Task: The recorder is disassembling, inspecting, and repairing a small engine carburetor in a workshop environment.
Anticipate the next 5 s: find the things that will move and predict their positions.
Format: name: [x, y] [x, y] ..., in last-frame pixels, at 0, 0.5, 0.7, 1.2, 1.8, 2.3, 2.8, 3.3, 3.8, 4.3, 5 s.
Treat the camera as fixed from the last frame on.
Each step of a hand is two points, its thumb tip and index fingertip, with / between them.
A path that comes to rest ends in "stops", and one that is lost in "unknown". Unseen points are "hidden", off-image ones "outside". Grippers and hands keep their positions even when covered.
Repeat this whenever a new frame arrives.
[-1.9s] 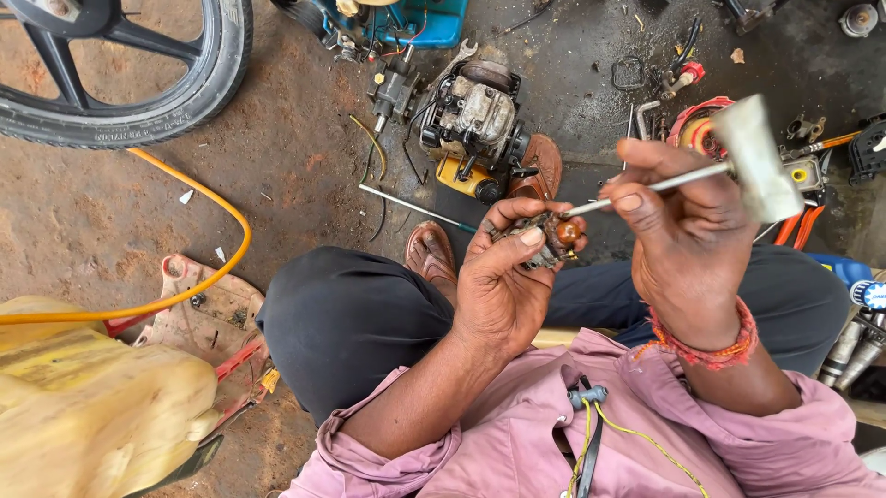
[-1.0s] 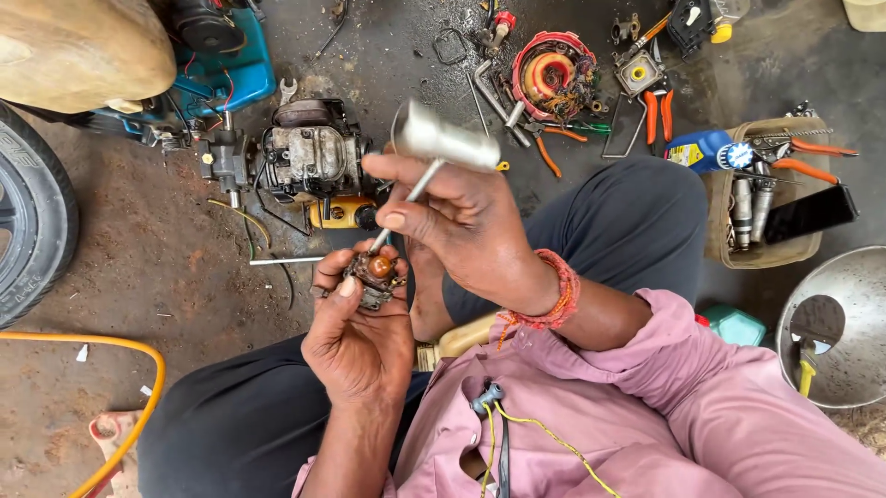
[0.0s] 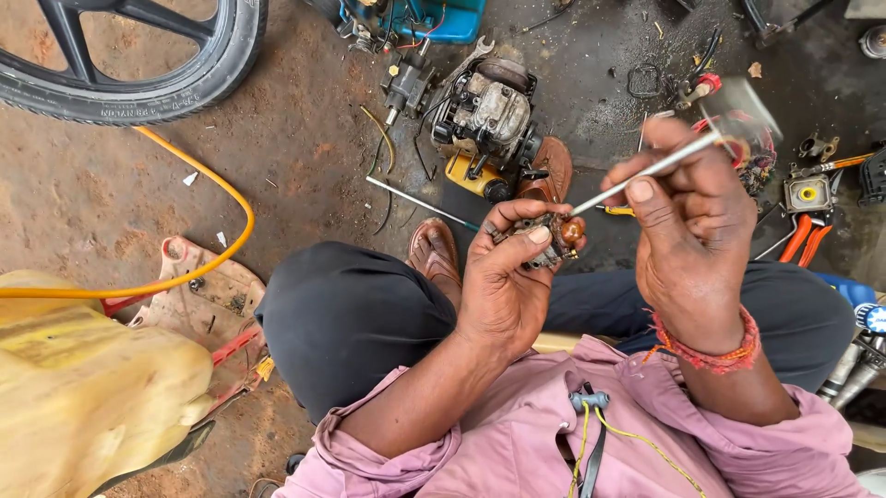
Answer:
T-shaped socket wrench screwdriver: [685, 149] [713, 170] [740, 197] [714, 204] [686, 170] [671, 171] [684, 182] [669, 169] [659, 150] [665, 161] [694, 166]
amber primer bulb with cover: [570, 230] [573, 227] [569, 225] [574, 221] [564, 219] [563, 219] [557, 216] [555, 215] [557, 217] [556, 215] [564, 218]
right hand: [634, 183]/[651, 138] [650, 194]/[682, 122] [668, 210]/[691, 191] [641, 218]/[661, 206] [629, 199]/[652, 135] [616, 201]/[620, 167] [615, 201]/[634, 150] [609, 199]/[615, 158] [611, 187]/[620, 146] [608, 191]/[616, 154] [619, 203]/[636, 138]

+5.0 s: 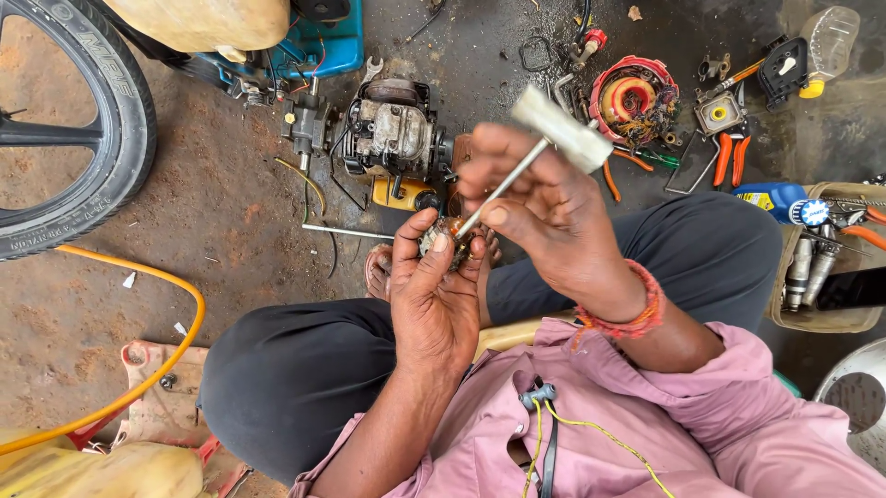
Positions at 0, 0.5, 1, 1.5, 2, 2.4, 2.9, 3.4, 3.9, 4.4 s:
small metal carburetor body: [443, 242] [440, 243] [445, 233] [446, 239] [460, 207] [496, 156] [485, 164] [501, 182] [496, 206] [534, 293]
T-shaped socket wrench screwdriver: [530, 156] [521, 156] [583, 93] [534, 137] [507, 161] stops
amber primer bulb with cover: [458, 227] [460, 229] [472, 233] [484, 236] [495, 199] [530, 151] [517, 163] [525, 175] [521, 192] [515, 218]
thin black diaphragm gasket: hidden hidden hidden hidden hidden hidden hidden [502, 183] [497, 208] [536, 298]
left hand: [441, 239]/[430, 213] [439, 239]/[429, 214] [452, 241]/[431, 202] [457, 244]/[410, 198] [482, 219]/[448, 175] [512, 165]/[482, 124] [481, 158]/[473, 133] [474, 162]/[495, 134] [461, 185]/[490, 156] [494, 263]/[541, 208]
right hand: [491, 204]/[488, 138] [476, 212]/[473, 154] [552, 108]/[535, 92] [498, 179]/[488, 164] [498, 224]/[492, 197] [527, 169]/[523, 131] [518, 177]/[509, 141] [524, 184]/[522, 168] [506, 169]/[502, 154] [585, 290]/[568, 238]

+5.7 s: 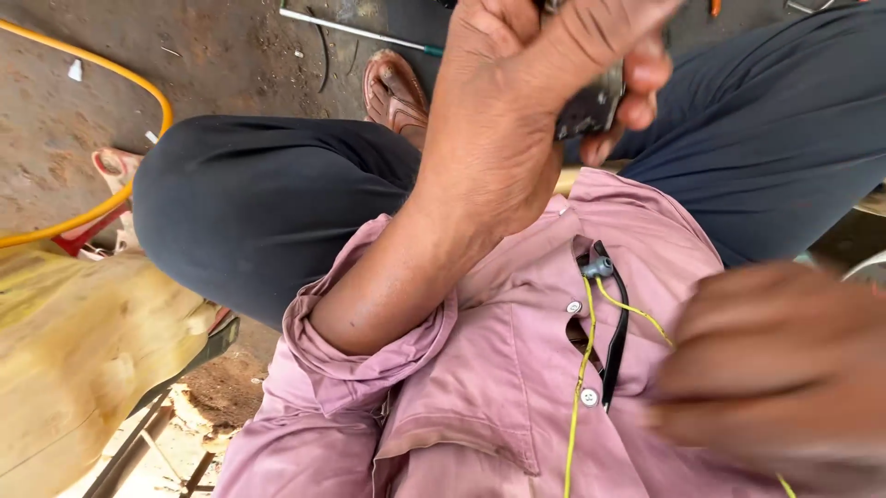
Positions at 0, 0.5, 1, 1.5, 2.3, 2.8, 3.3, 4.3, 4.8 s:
small metal carburetor body: [588, 108] [491, 201] [539, 197] [529, 227] [518, 265] [485, 176] [459, 106] hidden hidden
black-framed eyeglasses: [615, 332] [666, 361] [736, 399] [735, 423] [772, 189] [677, 168] [649, 35] hidden hidden
left hand: outside/[637, 56] [597, 263]/[589, 240] [647, 254]/[611, 251] outside/[600, 465] [600, 276]/[575, 238] [531, 184]/[525, 156] [518, 98]/[498, 108] [429, 364]/[415, 314] [347, 423]/[365, 382]
right hand: [716, 446]/[665, 412] [724, 433]/[666, 386] [761, 464]/[750, 435] [747, 470]/[767, 451] outside [784, 158]/outside [794, 78]/[803, 43] outside unknown

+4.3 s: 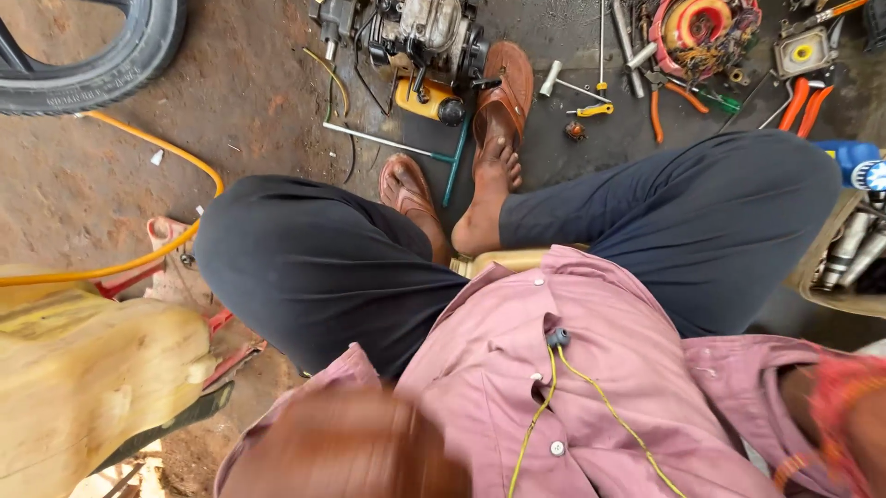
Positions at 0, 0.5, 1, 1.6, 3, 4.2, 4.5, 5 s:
small metal carburetor body: hidden hidden [431, 296] [527, 220] [530, 208] stops
left hand: [426, 380]/[420, 338] [343, 462]/[364, 425] [363, 268]/[417, 254] [497, 171]/[531, 175] [501, 167]/[534, 174] [527, 174]/[543, 183] [518, 170]/[538, 181] [528, 175]/[537, 183]

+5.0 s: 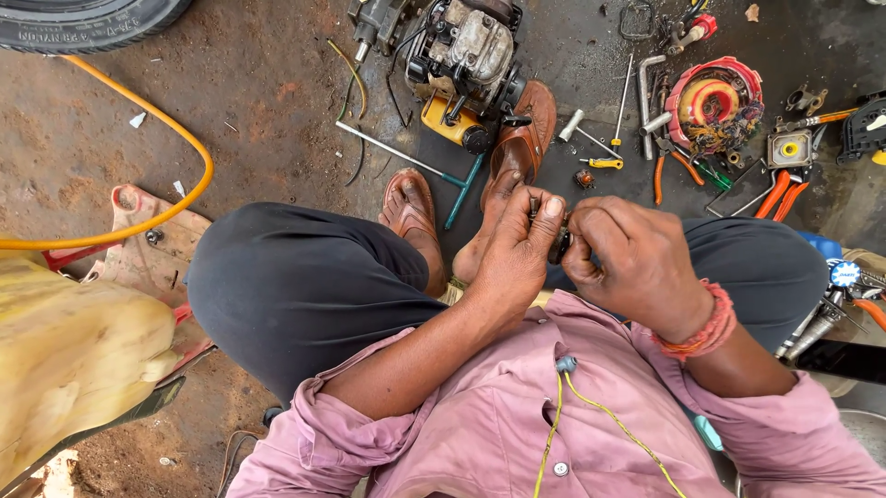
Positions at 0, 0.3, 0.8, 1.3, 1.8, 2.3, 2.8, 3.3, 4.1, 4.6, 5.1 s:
small metal carburetor body: [559, 243] [560, 239] [554, 234] [548, 237] [544, 231] [519, 217] [529, 210] [549, 220] [545, 228] [529, 210] [545, 206]
thin black diaphragm gasket: [563, 240] [563, 238] [562, 234] [572, 249] [591, 249] [614, 144] [599, 148] [578, 154] [571, 165] stops
left hand: [557, 204]/[562, 212] [550, 198]/[561, 207] [525, 190]/[549, 202] [520, 187]/[548, 198] [518, 182]/[550, 195] [491, 168]/[526, 179] [496, 162]/[531, 175] [522, 171]/[552, 187] [508, 179]/[540, 194] [484, 167]/[526, 161] [521, 184]/[552, 173]
right hand: [574, 239]/[580, 228] [576, 231]/[580, 224] [579, 231]/[585, 226] [590, 244]/[592, 242] [624, 250]/[627, 249] [638, 137]/[642, 136] [596, 180]/[600, 187] [602, 158]/[595, 152] [585, 200]/[591, 195] [551, 152]/[557, 149] [573, 191]/[579, 166]

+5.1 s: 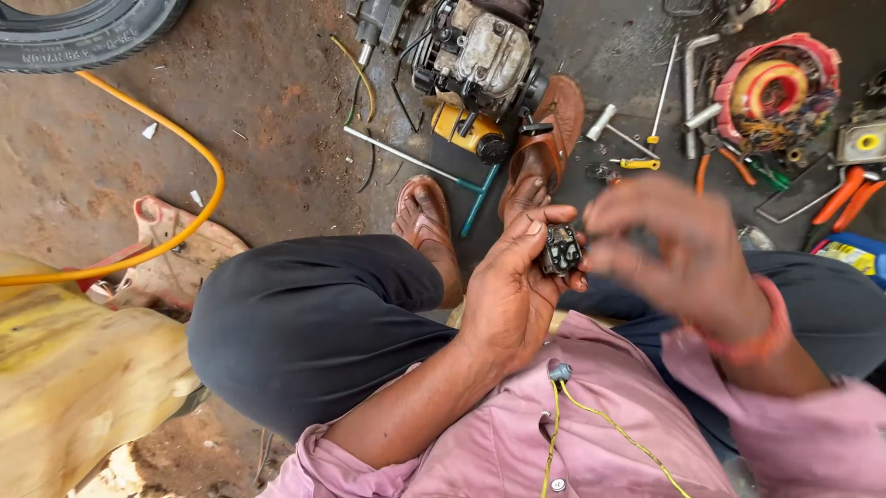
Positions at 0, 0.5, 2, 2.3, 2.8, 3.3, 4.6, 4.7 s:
small metal carburetor body: [559, 250] [559, 266] [566, 260] [565, 259] [573, 265] [576, 275] [580, 305] [583, 305]
left hand: [533, 226]/[568, 214] [543, 242]/[569, 229] [579, 277]/[579, 223] [580, 284]/[576, 220] [590, 293]/[582, 224] [590, 297]/[585, 231] [562, 303]/[572, 273] [563, 301]/[575, 274]
right hand: [590, 238]/[597, 212] [573, 292]/[575, 268] [590, 284]/[605, 283] [598, 285]/[606, 270] [605, 289]/[612, 274] [607, 292]/[621, 283] [610, 299]/[603, 283] [611, 298]/[604, 283]

